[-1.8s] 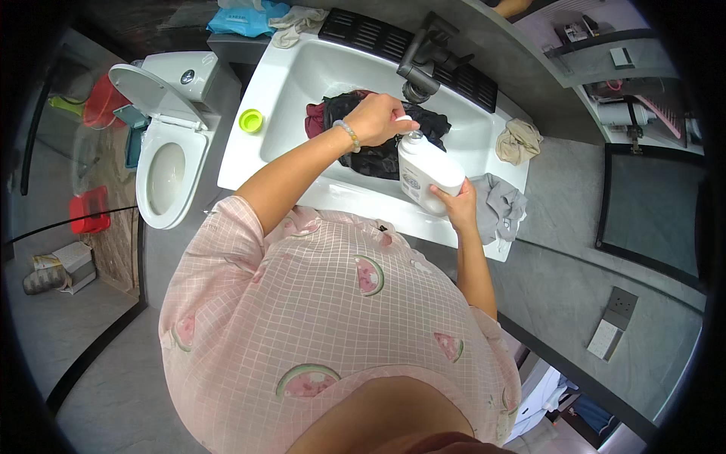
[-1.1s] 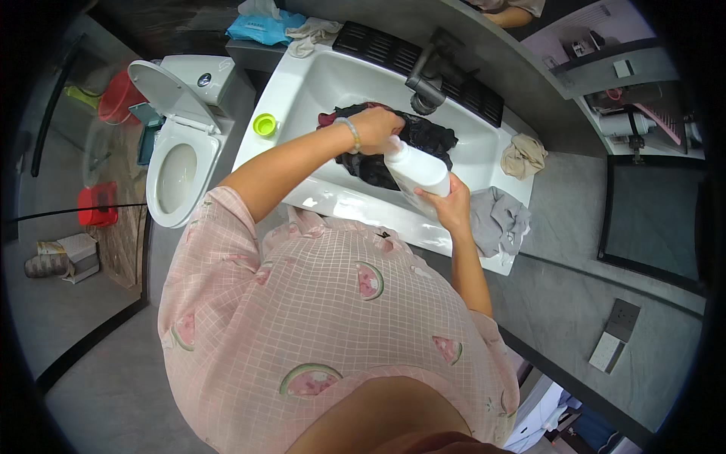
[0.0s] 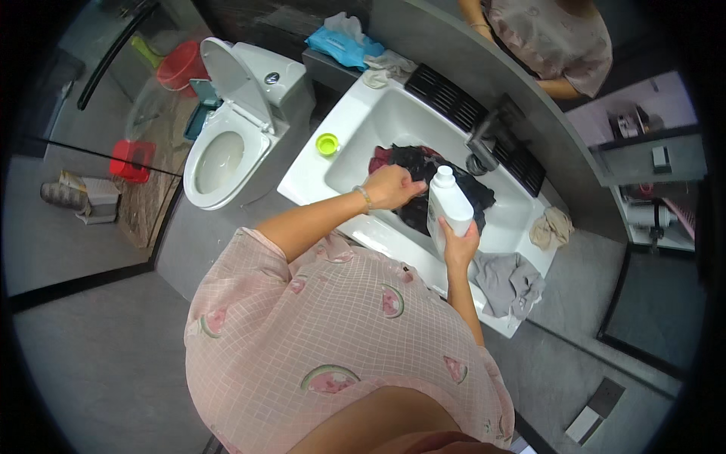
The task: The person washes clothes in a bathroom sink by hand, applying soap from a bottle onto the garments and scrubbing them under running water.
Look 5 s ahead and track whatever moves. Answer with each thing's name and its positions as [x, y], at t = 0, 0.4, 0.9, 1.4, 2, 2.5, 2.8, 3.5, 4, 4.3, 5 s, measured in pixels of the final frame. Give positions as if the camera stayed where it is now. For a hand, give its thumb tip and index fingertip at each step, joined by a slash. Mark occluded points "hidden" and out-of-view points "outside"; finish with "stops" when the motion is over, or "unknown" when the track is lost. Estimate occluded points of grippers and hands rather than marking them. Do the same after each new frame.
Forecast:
white detergent bottle: [449, 210] [371, 102] [278, 45] [248, 60] stops
black garment: [429, 193] [429, 193] [429, 193] [429, 193] [432, 191] [437, 196] [438, 200] [431, 204] [430, 206] [434, 199] [442, 207]
left hand: [425, 193]/[405, 197] [399, 131]/[398, 127] [294, 63]/[284, 64] [270, 67]/[262, 73] [340, 93]/[342, 93] [421, 178]/[421, 173] [428, 182]/[435, 170] [454, 161]/[454, 167] [455, 180]/[452, 185] [439, 165]/[438, 166] [446, 178]/[449, 181]
right hand: [438, 217]/[453, 213] [382, 159]/[390, 137] [408, 180]/[408, 172] [442, 254]/[443, 250] [473, 216]/[484, 209] [453, 206]/[474, 180] [450, 212]/[469, 184] [456, 168]/[459, 167] [461, 163]/[458, 172] [469, 171]/[467, 181] [455, 157]/[451, 163]

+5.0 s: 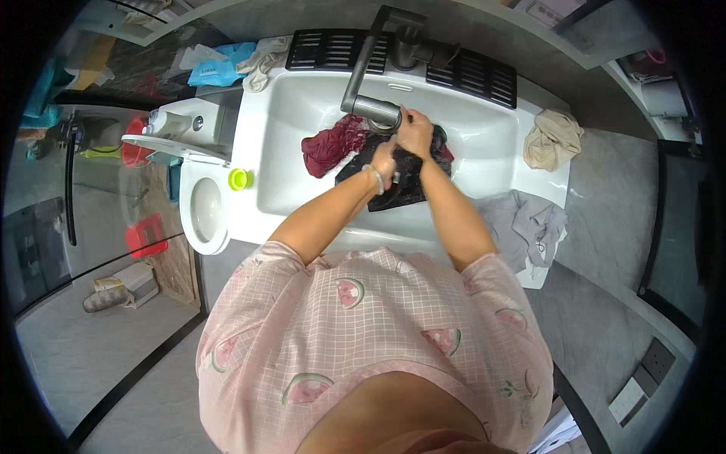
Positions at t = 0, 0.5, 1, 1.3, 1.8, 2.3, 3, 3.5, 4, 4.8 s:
black garment: [403, 174] [405, 169] [395, 165] [395, 161] [406, 174] [413, 176] [402, 167] [403, 177] [412, 174] [395, 157]
left hand: [395, 136]/[403, 136] [392, 171]/[380, 176] [353, 153]/[337, 141] [327, 137]/[320, 128] [393, 117]/[400, 117] [400, 160]/[400, 140] [377, 165]/[369, 132] [386, 126]/[393, 126] [398, 137]/[404, 136] [353, 132]/[364, 134]
right hand: [386, 112]/[388, 120] [434, 167]/[439, 162] [426, 143]/[430, 128] [452, 127]/[448, 118] [403, 125]/[409, 121] [395, 113]/[396, 114] [414, 158]/[409, 132] [399, 127]/[405, 121] [389, 118]/[397, 120] [396, 175]/[398, 184]

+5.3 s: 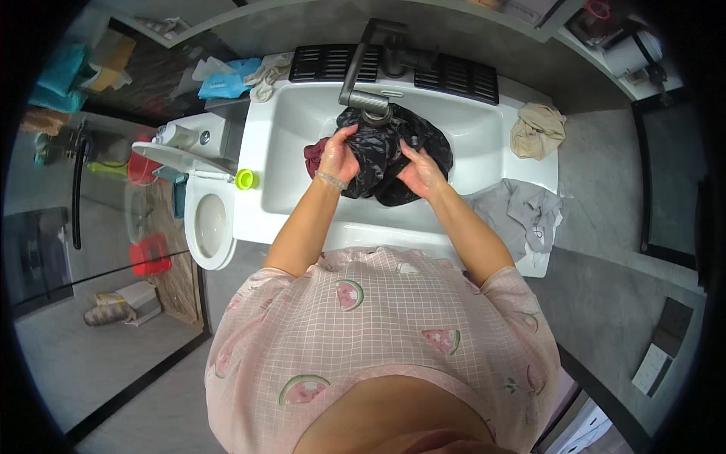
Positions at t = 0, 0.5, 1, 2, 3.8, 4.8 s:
black garment: [388, 152] [399, 148] [388, 164] [405, 171] [429, 170] [401, 173]
left hand: [351, 123]/[367, 118] [318, 156]/[307, 144] [387, 149]/[379, 124] [392, 135]/[403, 140] [399, 146]/[407, 150] [372, 165]/[351, 166]
right hand: [405, 140]/[399, 134] [477, 149]/[482, 125] [438, 130]/[433, 132] [395, 125]/[397, 124] [384, 121]/[392, 124] [432, 159]/[439, 154]

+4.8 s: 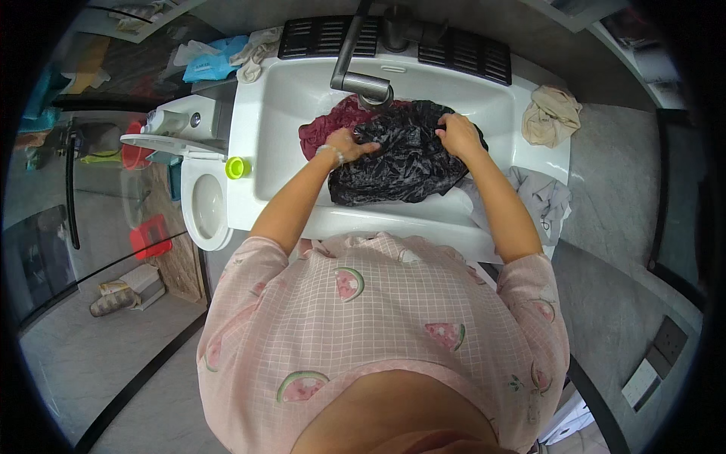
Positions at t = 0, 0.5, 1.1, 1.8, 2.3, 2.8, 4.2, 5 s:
black garment: [403, 154] [384, 132] [400, 154] [411, 161] [407, 150] [420, 162] [422, 154] [406, 144]
left hand: [372, 146]/[350, 146] [292, 87]/[301, 86] [359, 136]/[356, 122] [384, 122]/[397, 122] [362, 119]/[362, 121] [407, 126]/[412, 130] [391, 123]/[401, 126] [370, 125]/[370, 132]
right hand: [436, 140]/[444, 135] [462, 109]/[461, 102] [410, 143]/[409, 105] [382, 118]/[387, 118] [444, 92]/[446, 98] [401, 100]/[403, 107] [377, 115]/[380, 117] [452, 96]/[452, 86]

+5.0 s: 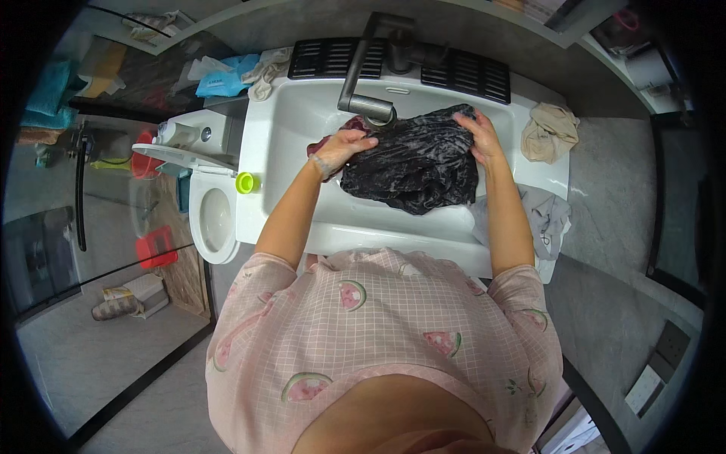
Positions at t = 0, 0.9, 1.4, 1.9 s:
black garment: [411, 162] [423, 174] [396, 161] [393, 156]
left hand: [376, 144]/[376, 151] [400, 143]/[411, 152] [327, 125]/[338, 125] [293, 124]/[282, 125]
right hand: [455, 116]/[454, 106] [408, 115]/[411, 124] [427, 170]/[435, 145] [475, 122]/[482, 121]

